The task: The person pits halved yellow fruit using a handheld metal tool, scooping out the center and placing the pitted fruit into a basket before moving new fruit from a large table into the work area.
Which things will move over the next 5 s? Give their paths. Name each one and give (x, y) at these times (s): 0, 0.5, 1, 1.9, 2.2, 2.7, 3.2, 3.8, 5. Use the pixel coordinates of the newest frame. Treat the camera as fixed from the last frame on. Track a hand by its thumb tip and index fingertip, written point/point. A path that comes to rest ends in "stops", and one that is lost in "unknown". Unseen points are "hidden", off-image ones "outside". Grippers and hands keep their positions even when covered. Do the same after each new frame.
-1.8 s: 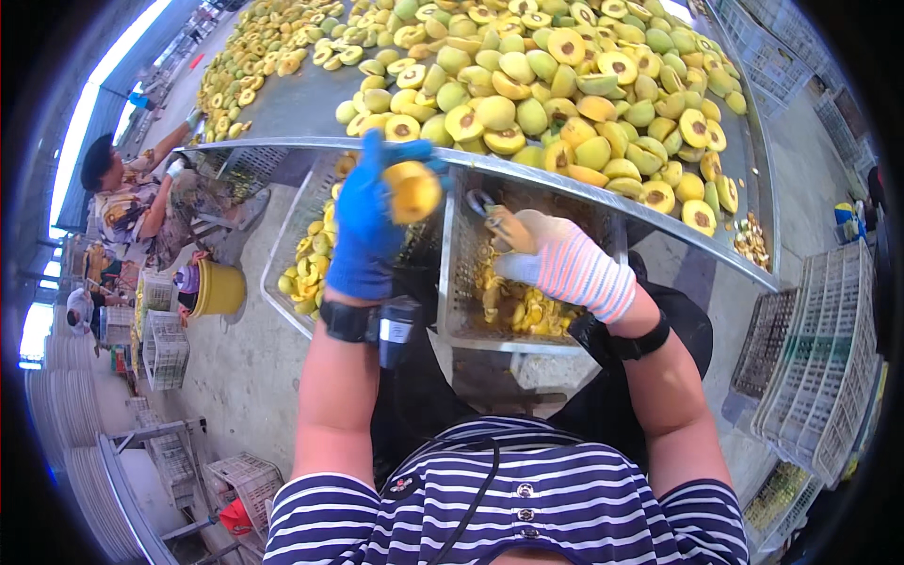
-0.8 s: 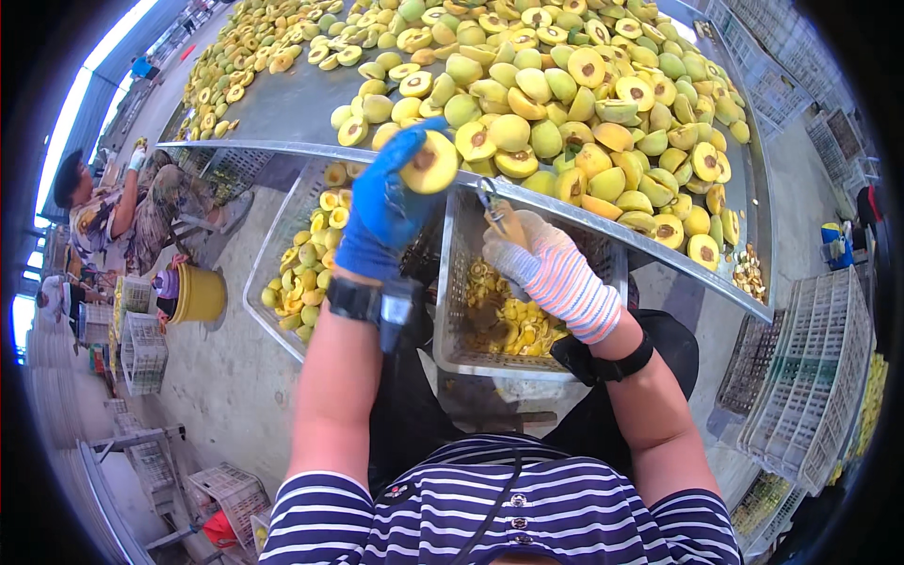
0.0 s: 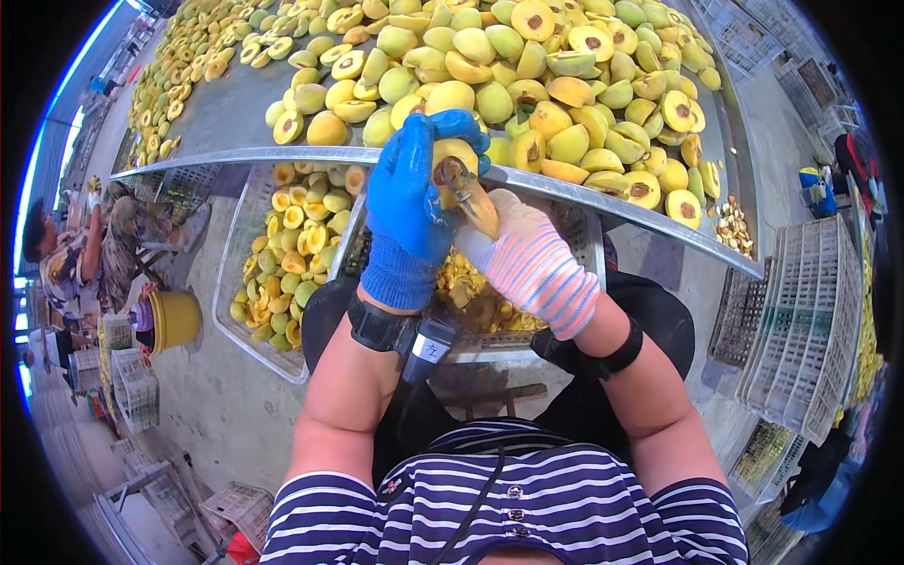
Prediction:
wooden-handled metal pitting tool: (473, 199) (469, 199) (476, 214) (526, 203) (543, 208) (539, 165) (511, 142) (476, 199) (472, 211)
yellow peach half: (453, 168) (454, 165) (466, 176) (435, 189) hidden hidden hidden hidden hidden
yellow peach half: (460, 131) (460, 131) (460, 131) (460, 131) (460, 131) (483, 155) (463, 184) (435, 180) (450, 176)
left hand: (462, 150)/(453, 122) (465, 145)/(460, 120) (434, 108)/(490, 130) (407, 160)/(433, 130) (317, 160)/(293, 143) (493, 188)/(483, 114) (491, 175)/(485, 136) (401, 139)/(456, 124) (428, 117)/(471, 129)
right hand: (457, 229)/(480, 219) (456, 233)/(461, 225) (458, 262)/(456, 267) (534, 240)/(542, 215) (546, 244)/(557, 228) (509, 191)/(521, 185) (477, 181)/(483, 168) (463, 235)/(482, 224) (451, 258)/(463, 263)

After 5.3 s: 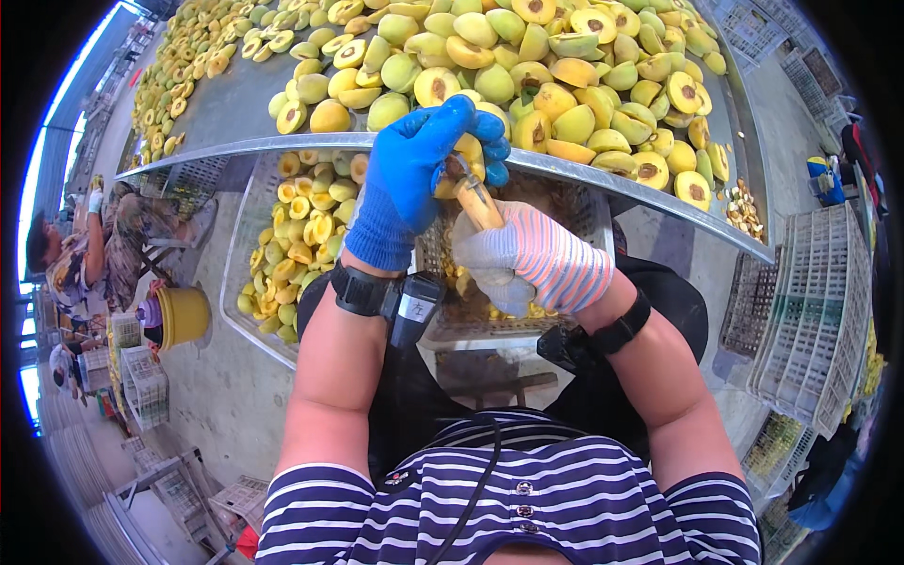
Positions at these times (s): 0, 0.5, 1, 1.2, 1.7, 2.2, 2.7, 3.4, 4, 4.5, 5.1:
wooden-handled metal pitting tool: (475, 198) (524, 215) (515, 193) (527, 179) (484, 175) (479, 183) (479, 180) (488, 175) (476, 188) (475, 211) (532, 244)
yellow peach half: hidden hidden hidden hidden (437, 145) (445, 156) (447, 152) (450, 154) (459, 152) (470, 171) (305, 220)
left hand: (456, 103)/(491, 126) (405, 100)/(476, 97) (369, 97)/(347, 89) (384, 100)/(370, 94) (378, 114)/(449, 88) (408, 125)/(455, 105) (444, 137)/(465, 112) (420, 122)/(461, 106) (416, 116)/(468, 110) (460, 106)/(501, 141) (288, 172)/(303, 166)
right hand: (458, 247)/(462, 251) (521, 276)/(519, 272) (511, 239)/(523, 213) (514, 223)/(529, 204) (467, 216)/(488, 195) (468, 217)/(491, 202) (473, 214)/(487, 194) (467, 213)/(489, 202) (465, 214)/(472, 203) (456, 264)/(459, 265) (552, 265)/(558, 244)

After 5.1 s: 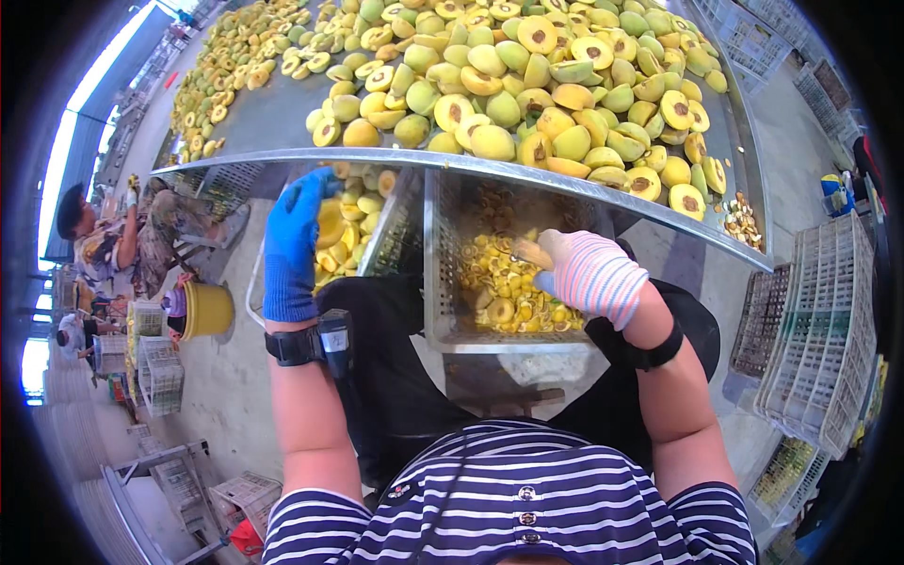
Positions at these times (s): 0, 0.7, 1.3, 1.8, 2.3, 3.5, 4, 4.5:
wooden-handled metal pitting tool: (530, 253) (494, 186) (471, 196) (472, 205) (471, 198) (547, 257) (531, 224) (501, 177)
greenish-yellow peach half: (411, 131) (403, 136) (439, 166) (446, 179) (453, 166) (352, 198) hidden hidden
yellow peach half: (445, 145) (445, 145) (445, 145) (445, 145) (445, 145) (445, 145) (445, 136) (444, 125)
left hand: (315, 180)/(328, 177) (412, 148)/(413, 106) (449, 160)/(448, 125) (447, 156)/(460, 156) (481, 164)/(476, 142) (323, 157)/(366, 151) (444, 144)/(426, 130) (400, 109)/(446, 92)
right hand: (547, 272)/(554, 254) (482, 220)/(499, 200) (457, 223)/(475, 213) (457, 242)/(466, 233) (456, 233)/(469, 223) (562, 278)/(573, 263) (543, 245)/(556, 230) (485, 208)/(499, 195)

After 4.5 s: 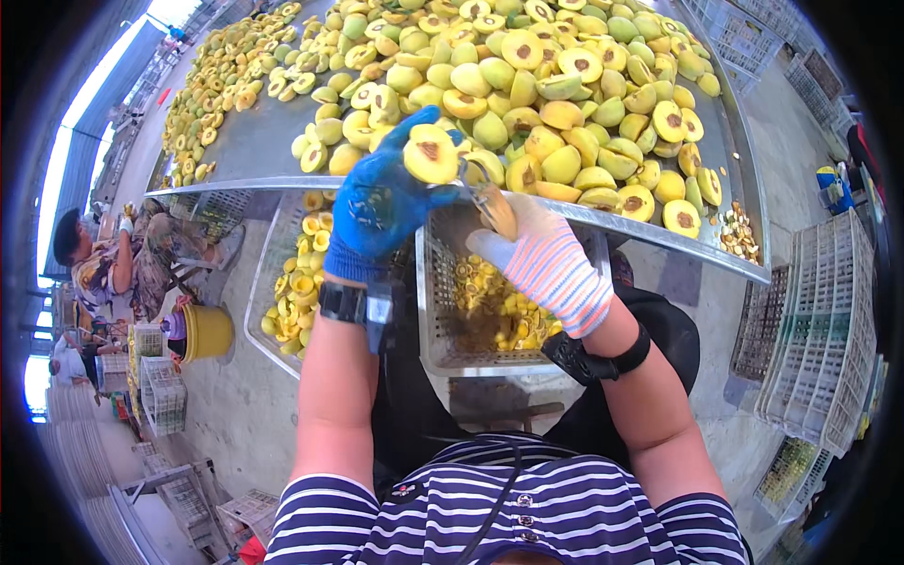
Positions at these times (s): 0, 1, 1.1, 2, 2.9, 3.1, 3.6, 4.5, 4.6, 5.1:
wooden-handled metal pitting tool: (492, 205) (468, 246) (472, 248) (552, 277) (553, 263) (570, 243) (554, 219) (478, 221) (477, 224) (481, 234)
yellow peach half: (431, 154) (461, 212) (463, 212) hidden hidden hidden hidden hidden hidden hidden
yellow peach half: (484, 167) (484, 167) (484, 167) (484, 167) (484, 167) (484, 167) (459, 150) (455, 189) (456, 189) (482, 197)
left hand: (384, 141)/(432, 117) (425, 150)/(474, 180) (432, 150)/(478, 184) (296, 208)/(308, 210) (432, 144)/(429, 143) (451, 154)/(434, 144) (447, 144)/(454, 115) (434, 164)/(466, 158) (435, 164)/(465, 159) (467, 142)/(500, 166)
right hand: (475, 239)/(490, 222) (458, 295)/(462, 296) (464, 295)/(467, 298) (567, 296)/(573, 281) (573, 282)/(577, 270) (586, 269)/(595, 256) (553, 251)/(564, 230) (476, 247)/(489, 233) (473, 252)/(486, 238) (462, 278)/(463, 273)

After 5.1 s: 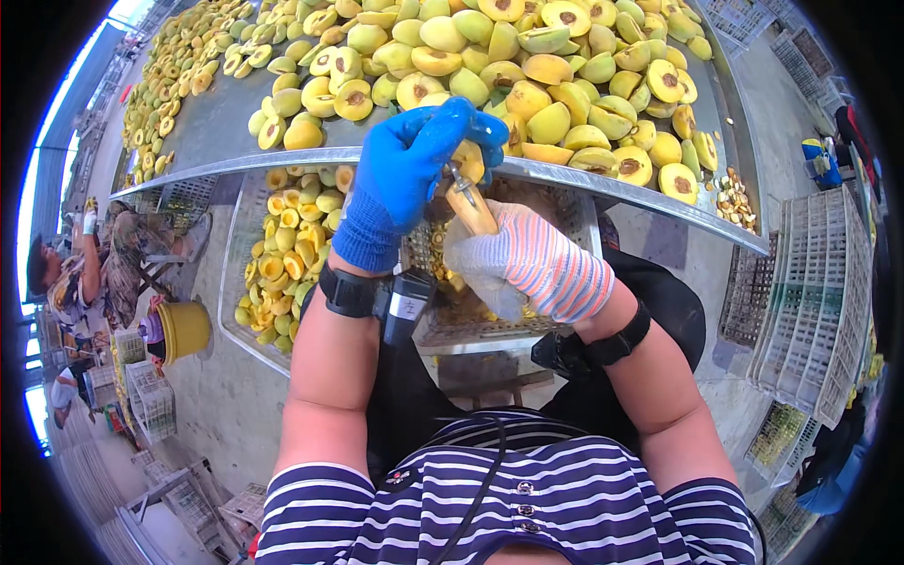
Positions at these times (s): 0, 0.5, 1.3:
wooden-handled metal pitting tool: (468, 203) (506, 232) (528, 246)
yellow peach half: (466, 161) (492, 190) hidden
left hand: (448, 98)/(486, 126) (454, 116)/(521, 142) (318, 147)/(307, 142)
right hand: (448, 256)/(448, 249) (506, 299)/(501, 290) (548, 275)/(554, 253)

